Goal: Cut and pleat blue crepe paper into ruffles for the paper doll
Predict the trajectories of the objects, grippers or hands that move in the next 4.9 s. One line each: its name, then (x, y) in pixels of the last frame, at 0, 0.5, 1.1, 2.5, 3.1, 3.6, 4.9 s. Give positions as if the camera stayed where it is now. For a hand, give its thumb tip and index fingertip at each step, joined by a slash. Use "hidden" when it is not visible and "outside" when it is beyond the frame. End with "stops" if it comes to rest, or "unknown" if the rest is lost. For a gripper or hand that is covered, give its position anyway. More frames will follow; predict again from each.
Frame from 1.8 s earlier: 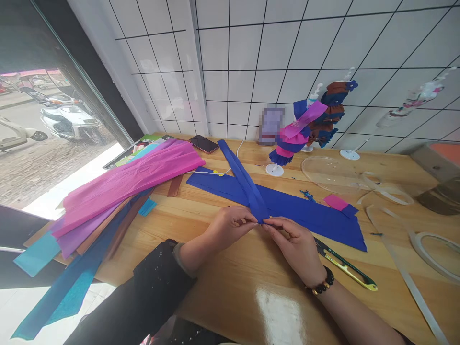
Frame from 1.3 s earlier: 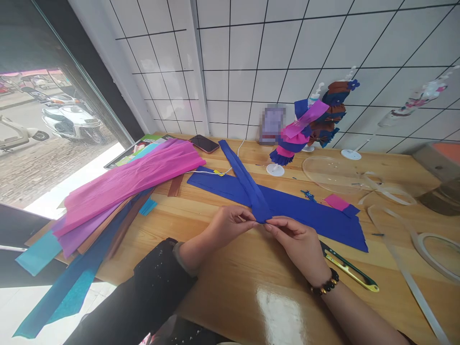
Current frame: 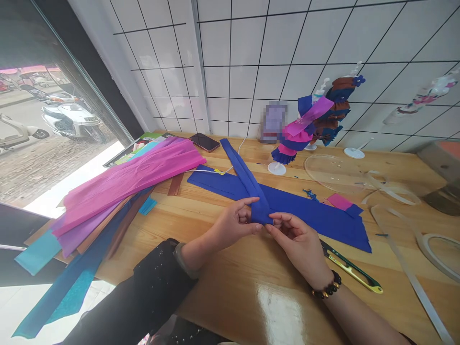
left hand: (264, 230)/(259, 200) (263, 227)/(258, 199) (260, 225)/(259, 201) (256, 223)/(259, 222) (259, 223)/(261, 222) (259, 223)/(260, 220) (262, 228)/(259, 198)

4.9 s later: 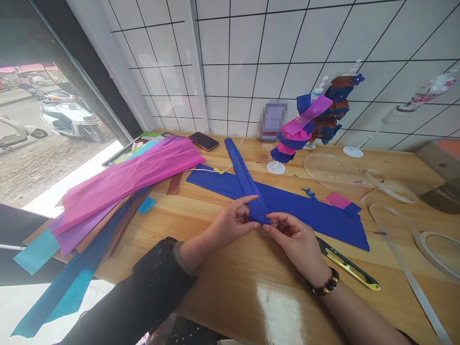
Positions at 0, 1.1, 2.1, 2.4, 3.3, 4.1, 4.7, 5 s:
left hand: (260, 227)/(258, 197) (258, 221)/(259, 205) (258, 223)/(261, 218) (258, 222)/(262, 223) (259, 222)/(256, 222) (262, 227)/(259, 199) (259, 225)/(257, 200) (258, 223)/(258, 204)

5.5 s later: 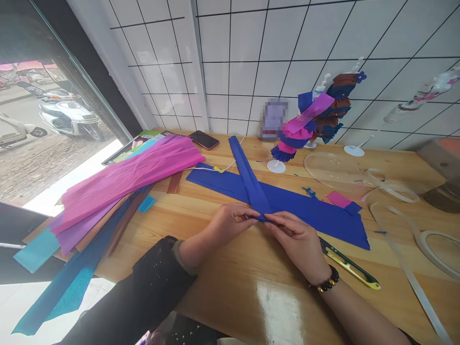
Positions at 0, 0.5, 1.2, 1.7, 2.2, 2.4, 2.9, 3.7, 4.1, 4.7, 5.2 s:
left hand: (256, 220)/(262, 216) (256, 219)/(261, 219) (258, 221)/(261, 220) (259, 222)/(256, 221) (259, 222)/(255, 219) (259, 224)/(258, 210) (259, 225)/(259, 200) (257, 222)/(260, 210) (256, 220)/(261, 220) stops

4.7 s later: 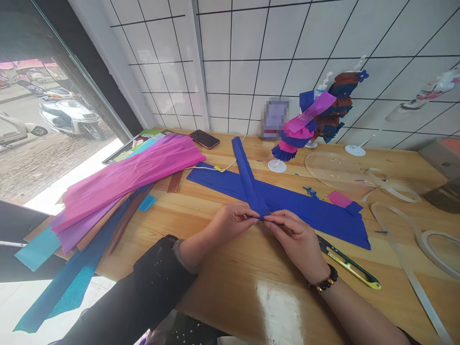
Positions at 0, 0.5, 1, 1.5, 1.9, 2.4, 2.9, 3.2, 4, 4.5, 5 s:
narrow blue crepe paper strip: (248, 180) (248, 180) (248, 179) (249, 180) (239, 181) stops
left hand: (257, 219)/(261, 218) (258, 220)/(261, 217) (258, 219)/(258, 217) (258, 219)/(255, 218) (259, 220)/(254, 219) (262, 226)/(258, 197) (261, 226)/(258, 197) (261, 225)/(257, 196) (258, 221)/(260, 218) stops

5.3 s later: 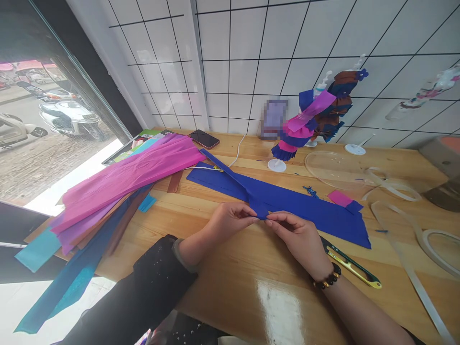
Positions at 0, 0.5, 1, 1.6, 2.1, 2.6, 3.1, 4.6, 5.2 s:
left hand: (259, 220)/(257, 218) (260, 222)/(255, 220) (260, 223)/(257, 202) (261, 225)/(258, 198) (260, 225)/(258, 198) (260, 224)/(258, 199) (257, 220)/(262, 216) (257, 219)/(257, 218) (257, 216)/(256, 213)

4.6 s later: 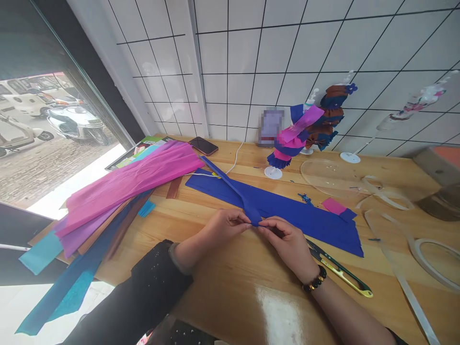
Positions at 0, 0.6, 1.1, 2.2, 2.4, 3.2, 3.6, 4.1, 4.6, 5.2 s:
left hand: (251, 225)/(251, 225) (252, 223)/(251, 220) (252, 222)/(251, 212) (253, 228)/(252, 202) (253, 228)/(252, 203) (251, 225)/(255, 220) (251, 224)/(256, 220) (250, 224)/(255, 224) (250, 226)/(254, 222) (250, 226)/(252, 225)
right hand: (262, 228)/(259, 227) (262, 226)/(261, 223) (262, 224)/(263, 219) (258, 229)/(260, 213) (259, 227)/(260, 213) (261, 228)/(260, 214) (262, 228)/(257, 219) (262, 229)/(256, 223) (261, 229)/(256, 227) (262, 229)/(259, 227)

